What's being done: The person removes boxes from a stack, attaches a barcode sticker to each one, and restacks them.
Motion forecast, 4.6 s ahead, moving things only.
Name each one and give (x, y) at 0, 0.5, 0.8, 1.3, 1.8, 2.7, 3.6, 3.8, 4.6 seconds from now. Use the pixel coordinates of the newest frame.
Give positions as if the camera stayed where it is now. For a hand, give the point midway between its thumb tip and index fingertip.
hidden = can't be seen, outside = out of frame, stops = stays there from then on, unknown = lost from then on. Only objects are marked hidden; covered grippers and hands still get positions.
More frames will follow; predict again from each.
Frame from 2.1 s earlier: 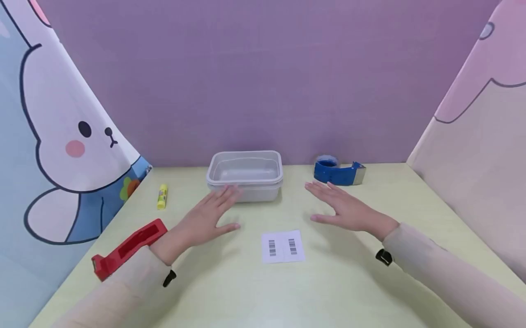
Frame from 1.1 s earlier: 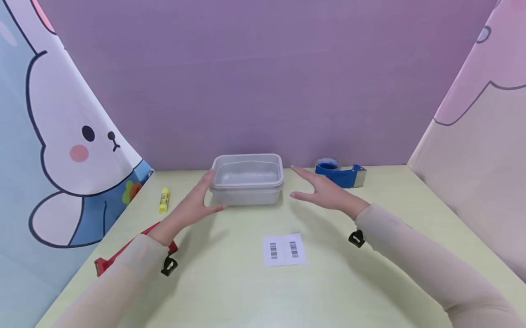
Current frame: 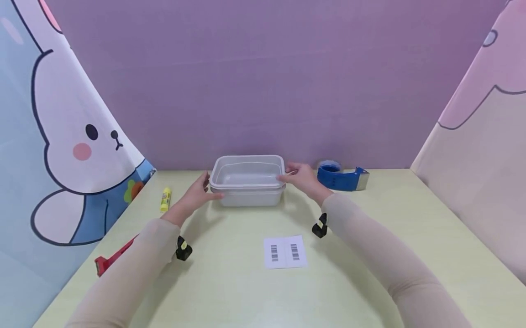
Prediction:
white plastic box: (247, 175) (247, 175) (245, 176) (244, 177) (243, 173) (252, 162) (297, 167) (308, 167) (324, 187)
white plastic box: (248, 199) (248, 199) (246, 200) (246, 202) (246, 202) (245, 199) (240, 191) stops
left hand: (216, 183) (217, 184) (214, 186) (213, 188) (211, 188) (209, 189) (207, 190) stops
right hand: (281, 170) (278, 175) (276, 177) (277, 177) (278, 176) (291, 160) (336, 165) (346, 168) (361, 189)

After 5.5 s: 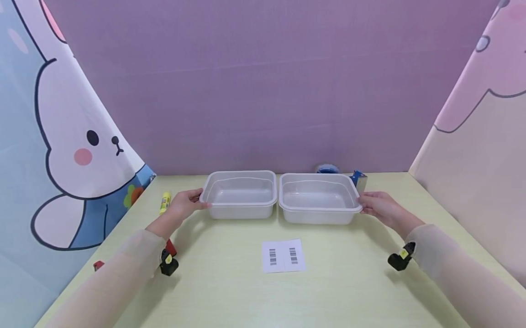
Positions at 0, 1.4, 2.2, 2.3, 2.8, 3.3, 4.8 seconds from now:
left hand: (204, 196) (203, 193) (229, 197) (236, 202) (264, 227) (274, 246) (279, 243)
right hand: (357, 198) (356, 197) (363, 179) (360, 180) (338, 189) (317, 206) (287, 236)

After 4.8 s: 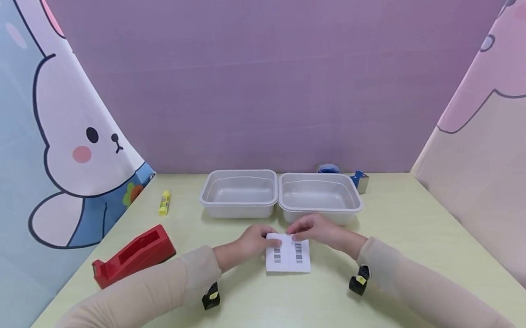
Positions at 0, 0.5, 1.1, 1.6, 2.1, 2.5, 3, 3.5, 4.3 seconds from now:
barcode sticker: (299, 252) (302, 252) (299, 251) (296, 249) (298, 244) (288, 236) (279, 228) (265, 227) (245, 222)
barcode sticker: (277, 253) (278, 251) (274, 248) (274, 251) (274, 256) (272, 265) stops
white sticker backing sheet: (288, 253) (289, 252) (286, 250) (284, 252) (283, 256) (282, 266) stops
left hand: (279, 243) (282, 237) (279, 237) (277, 239) (273, 244) (272, 250) (269, 248) (250, 230) (231, 222)
right hand: (288, 236) (289, 234) (287, 234) (289, 232) (294, 226) (295, 221) (290, 218) (279, 219) (258, 226)

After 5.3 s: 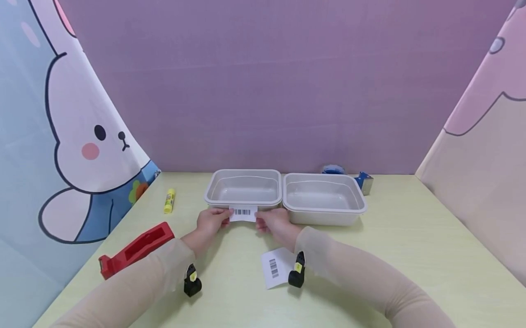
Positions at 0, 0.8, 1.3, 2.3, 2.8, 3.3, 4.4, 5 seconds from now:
left hand: (230, 213) (230, 211) (230, 211) (230, 214) (239, 215) (234, 211) (226, 218) (238, 226)

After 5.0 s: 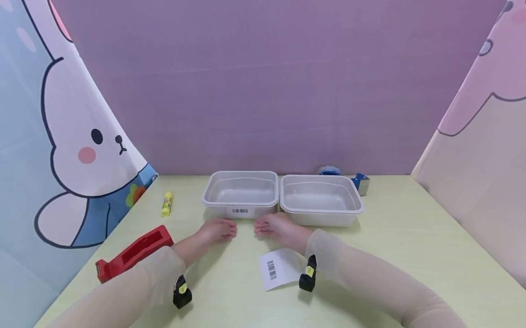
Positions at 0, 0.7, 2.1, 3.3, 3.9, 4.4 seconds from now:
barcode sticker: (271, 270) (271, 270) (277, 270) (277, 271) (285, 257) (299, 251)
white sticker backing sheet: (281, 269) (281, 269) (286, 271) (286, 277) (280, 283) (281, 283)
left hand: (236, 228) (263, 257) (270, 258) (267, 258) (267, 263) (272, 248)
right hand: (255, 222) (268, 232) (280, 253) (281, 252) (293, 241) (305, 236)

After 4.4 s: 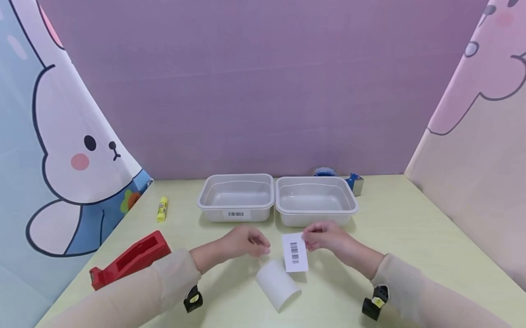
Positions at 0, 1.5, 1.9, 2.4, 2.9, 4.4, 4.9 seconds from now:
barcode sticker: (295, 252) (311, 233) (313, 227) (314, 223) (314, 223) (313, 220) (307, 219)
left hand: (268, 251) (296, 231) (299, 227) stops
right hand: (301, 237) (318, 233) (319, 229) (320, 223) (320, 221) (313, 225) (313, 220)

